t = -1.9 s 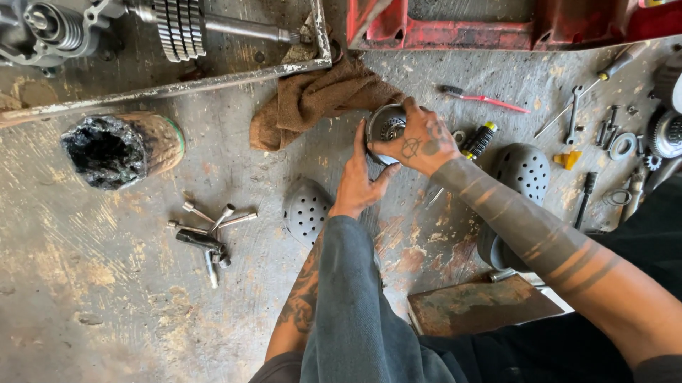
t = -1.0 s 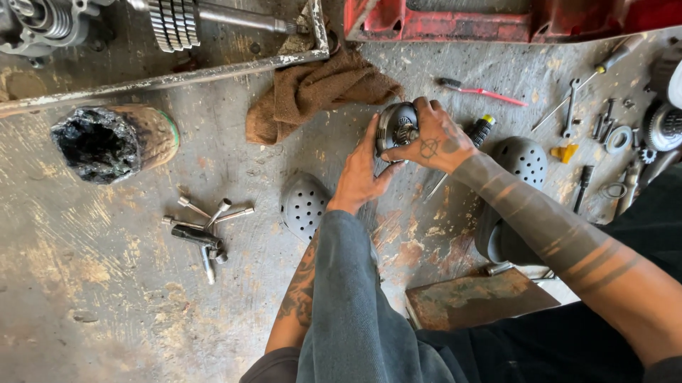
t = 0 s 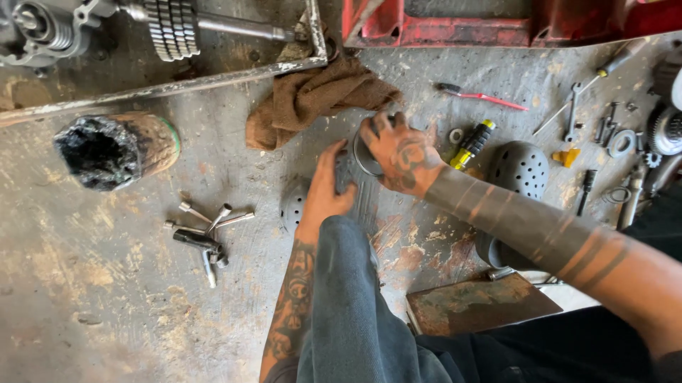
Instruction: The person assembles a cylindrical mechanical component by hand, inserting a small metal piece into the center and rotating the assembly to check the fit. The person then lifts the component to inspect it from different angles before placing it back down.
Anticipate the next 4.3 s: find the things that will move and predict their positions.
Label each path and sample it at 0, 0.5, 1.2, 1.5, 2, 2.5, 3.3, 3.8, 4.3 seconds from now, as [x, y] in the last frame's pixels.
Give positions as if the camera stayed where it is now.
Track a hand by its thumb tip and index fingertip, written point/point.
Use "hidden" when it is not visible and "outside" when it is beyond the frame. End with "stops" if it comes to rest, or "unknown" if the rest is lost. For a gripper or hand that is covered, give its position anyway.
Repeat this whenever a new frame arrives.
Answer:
thin metal retaining ring: hidden hidden hidden [379, 149] [383, 154] [386, 153] [394, 144] [445, 127] [431, 131]
left hand: [356, 186]/[347, 140] [349, 150]/[361, 129] [356, 146]/[353, 130] [360, 142]/[354, 129] [366, 152]/[353, 134] [366, 172]/[353, 140] [363, 167]/[348, 139] [351, 160]/[342, 136] [363, 164]/[348, 134]
right hand: [389, 169]/[367, 122] [390, 166]/[359, 167] [405, 168]/[360, 166] [412, 177]/[400, 118] [379, 192]/[409, 127] [385, 191]/[406, 133] [377, 179]/[417, 105] [413, 153]/[456, 93] [405, 166]/[452, 93]

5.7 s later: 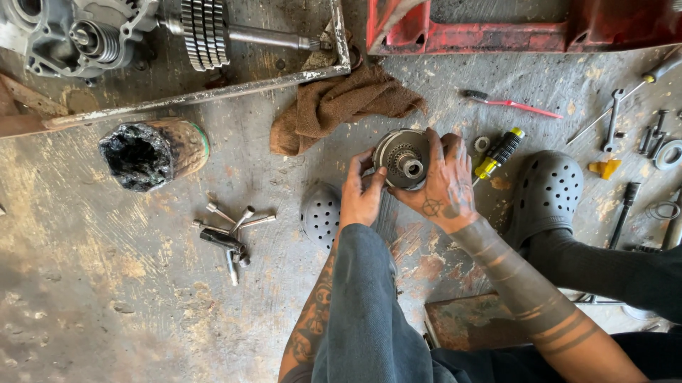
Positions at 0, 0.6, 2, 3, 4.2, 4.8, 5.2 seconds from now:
round metal clutch assembly with geared shaft: [405, 160] [407, 159] [392, 162] [388, 166] [395, 166] [388, 166] [384, 162]
thin metal retaining ring: [406, 160] [408, 160] [392, 162] [388, 166] [395, 166] [388, 166] [384, 162]
left hand: [381, 171]/[373, 154] [384, 170]/[376, 153] [363, 156]/[368, 143] [362, 160]/[367, 147] [368, 158]/[373, 146] [361, 158]/[365, 146] [357, 158]/[363, 148]
right hand: [393, 190]/[428, 130] [394, 190]/[431, 129] [420, 168]/[422, 135] [408, 158]/[413, 152] [421, 155]/[420, 151] [407, 150]/[413, 150] [405, 143]/[410, 145]

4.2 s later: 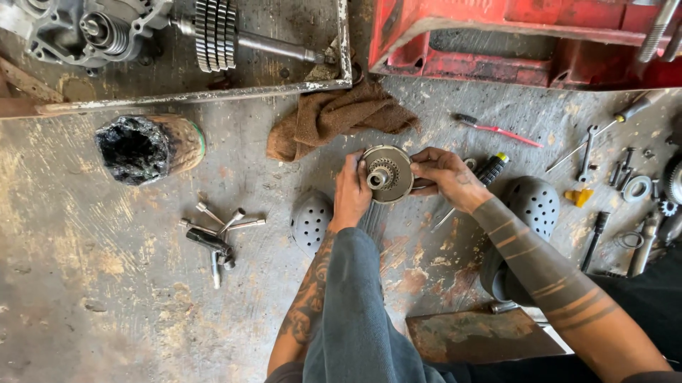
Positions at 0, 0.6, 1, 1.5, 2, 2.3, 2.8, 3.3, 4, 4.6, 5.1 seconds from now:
round metal clutch assembly with geared shaft: [386, 174] [380, 174] [375, 170] [375, 165] [383, 169] [392, 168] [405, 174] stops
thin metal retaining ring: [386, 174] [380, 174] [375, 170] [375, 166] [383, 169] [392, 168] [405, 174] stops
left hand: [361, 166]/[366, 155] [355, 165]/[358, 154] [350, 164]/[357, 156] [352, 165]/[356, 145] [360, 166]/[366, 142] [371, 165]/[376, 141] [388, 165]/[397, 140] [387, 162]/[398, 141] [386, 167]/[389, 144] [387, 157]/[389, 146] [394, 149]/[388, 145]
right hand: [411, 165]/[410, 162] [398, 159]/[404, 161] [396, 153]/[401, 157] [396, 147]/[399, 148] [409, 151]/[407, 158] [382, 187]/[414, 136] [391, 204]/[424, 146] [392, 206]/[429, 152] [391, 203]/[424, 144] stops

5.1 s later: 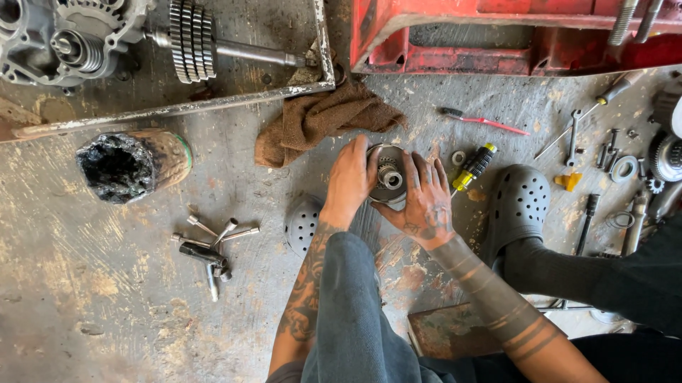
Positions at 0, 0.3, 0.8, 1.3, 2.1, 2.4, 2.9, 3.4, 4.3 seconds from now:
round metal clutch assembly with geared shaft: [388, 174] [388, 173] [387, 174] [383, 174] [374, 182] [376, 185] [375, 184] [376, 179] [377, 175]
thin metal retaining ring: [388, 174] [388, 173] [387, 174] [383, 174] [374, 182] [376, 185] [375, 184] [376, 179] [377, 175]
left hand: [378, 150]/[372, 146] [367, 157]/[370, 146] [384, 204]/[361, 151] [404, 199]/[360, 150] [388, 210]/[359, 152] [388, 217]/[365, 154] [389, 215]/[366, 153] [394, 205]/[365, 150] [394, 198]/[362, 147]
right hand: [375, 205]/[405, 147] [393, 208]/[402, 142] [399, 206]/[402, 143] [394, 204]/[392, 154] [399, 170]/[390, 161] [396, 182]/[388, 172] [391, 177]/[391, 168] [388, 165]/[391, 162] [396, 183]/[398, 171]

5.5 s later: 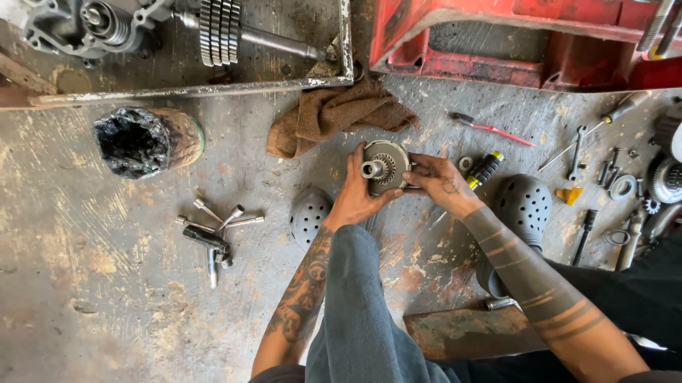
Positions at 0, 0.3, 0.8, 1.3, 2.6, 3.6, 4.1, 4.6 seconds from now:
round metal clutch assembly with geared shaft: [384, 167] [386, 167] [400, 173] [402, 171] outside hidden hidden hidden
thin metal retaining ring: [384, 167] [386, 167] [400, 173] hidden hidden hidden hidden hidden
left hand: [401, 192]/[365, 142] [403, 192]/[366, 142] [394, 187]/[386, 143] [382, 173]/[384, 149] unknown
right hand: [404, 173]/[406, 156] [396, 172]/[402, 156] [416, 181]/[418, 164] [387, 181]/[409, 131] unknown

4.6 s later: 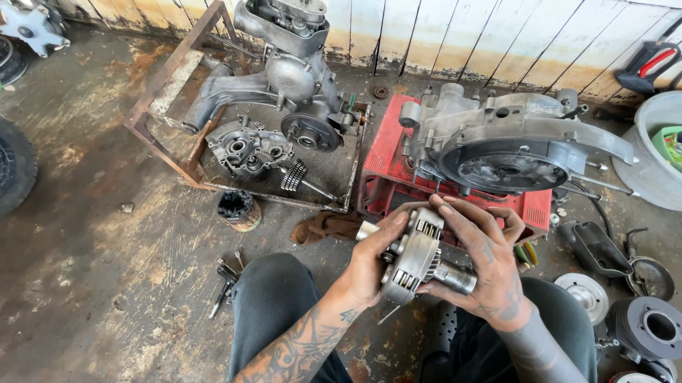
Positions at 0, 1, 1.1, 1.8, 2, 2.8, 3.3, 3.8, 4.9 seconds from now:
round metal clutch assembly with geared shaft: [413, 256] [421, 247] [419, 245] [412, 249] [398, 234] [385, 226] [384, 221] [411, 253] [407, 256]
left hand: [401, 218]/[437, 208] [410, 216]/[437, 216] [415, 218]/[435, 213] [396, 217]/[421, 224] [395, 215]/[423, 221] [371, 208]/[415, 208] [363, 204]/[427, 194] [425, 241]/[437, 216] [417, 253]/[432, 217]
right hand: [410, 292]/[437, 209] [411, 275]/[446, 202] [411, 274]/[444, 202] [415, 301]/[442, 195] [407, 291]/[441, 192] [417, 291]/[455, 194] [427, 293]/[458, 198] [418, 291]/[414, 246] [401, 237]/[414, 230]

